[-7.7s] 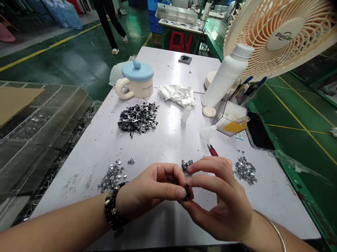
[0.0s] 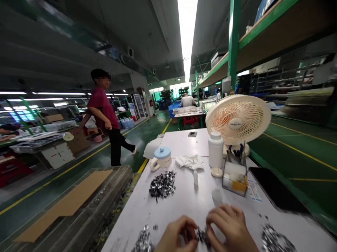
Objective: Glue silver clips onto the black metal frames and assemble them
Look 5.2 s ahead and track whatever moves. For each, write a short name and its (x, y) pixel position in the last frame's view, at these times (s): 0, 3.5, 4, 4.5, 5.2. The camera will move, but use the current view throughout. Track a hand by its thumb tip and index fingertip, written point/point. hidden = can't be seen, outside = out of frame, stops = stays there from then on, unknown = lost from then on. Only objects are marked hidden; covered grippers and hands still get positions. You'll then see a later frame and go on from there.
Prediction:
metal frame with silver clips: (201, 236) (198, 227) (198, 227) (197, 228) (196, 228)
left hand: (195, 243)/(196, 230) (164, 227)/(165, 215) (180, 238)/(184, 221) (209, 234)/(213, 226) (194, 226)/(198, 213)

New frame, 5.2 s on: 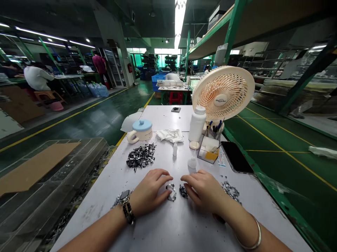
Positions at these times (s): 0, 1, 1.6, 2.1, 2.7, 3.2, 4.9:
translucent glue squeeze bottle: (192, 165) (192, 165) (192, 165) (194, 164) (204, 164) (207, 166) (187, 193)
white wiping cloth: (167, 135) (167, 135) (167, 135) (167, 135) (167, 135) (169, 136) (174, 189)
black metal frame: hidden hidden (149, 161) (157, 178) (157, 178) (157, 178) hidden
left hand: (170, 190)/(175, 180) (146, 166)/(144, 162) (148, 165)/(146, 164) (157, 180)/(154, 181) (163, 144)/(161, 140) (167, 128)/(164, 126) (175, 178)/(176, 177)
right hand: (189, 185)/(182, 183) (183, 194)/(176, 184) (181, 192)/(176, 184) (192, 166)/(197, 159) (203, 165)/(203, 163) (205, 167)/(204, 164) (179, 202)/(169, 185)

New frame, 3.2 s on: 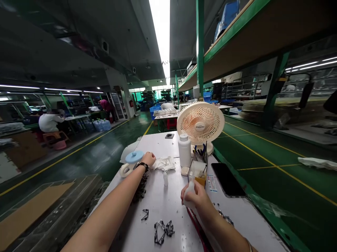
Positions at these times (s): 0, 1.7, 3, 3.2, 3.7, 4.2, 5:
translucent glue squeeze bottle: (190, 194) (169, 229) (170, 228) (168, 232) (168, 232) (168, 230) (168, 227)
white wiping cloth: (161, 164) (159, 226) (134, 204) (152, 226) (158, 229) (145, 216) (150, 214)
left hand: (158, 156)/(156, 155) (154, 211)/(158, 209) (123, 188)/(131, 184) (149, 209)/(152, 207) (151, 212)/(154, 213) (140, 200)/(141, 195) (138, 197)/(141, 193)
right hand: (186, 195)/(185, 191) (158, 239)/(152, 221) (160, 240)/(161, 240) (158, 244)/(160, 242) (160, 241)/(157, 229) (161, 237)/(161, 232) (163, 233)/(164, 230)

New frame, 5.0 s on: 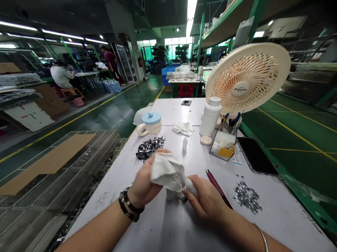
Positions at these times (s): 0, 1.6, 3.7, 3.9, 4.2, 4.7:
translucent glue squeeze bottle: (191, 187) (201, 174) hidden hidden hidden (198, 174)
white wiping cloth: (168, 172) (182, 126) stops
right hand: (187, 192)/(186, 189) (195, 177)/(195, 173) unknown

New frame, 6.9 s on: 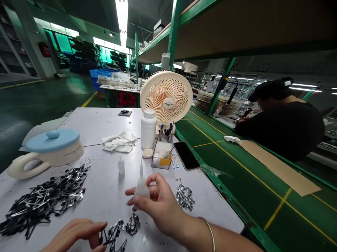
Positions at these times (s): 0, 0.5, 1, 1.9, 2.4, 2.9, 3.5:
translucent glue squeeze bottle: (142, 190) (150, 199) (144, 210) (142, 214) (142, 214) (143, 211) (142, 211)
right hand: (132, 200)/(148, 186) (148, 193)/(152, 197) (137, 214)/(148, 214) (137, 217)/(147, 218) (136, 218)/(147, 219) (137, 214)/(147, 215) (138, 213)/(147, 215)

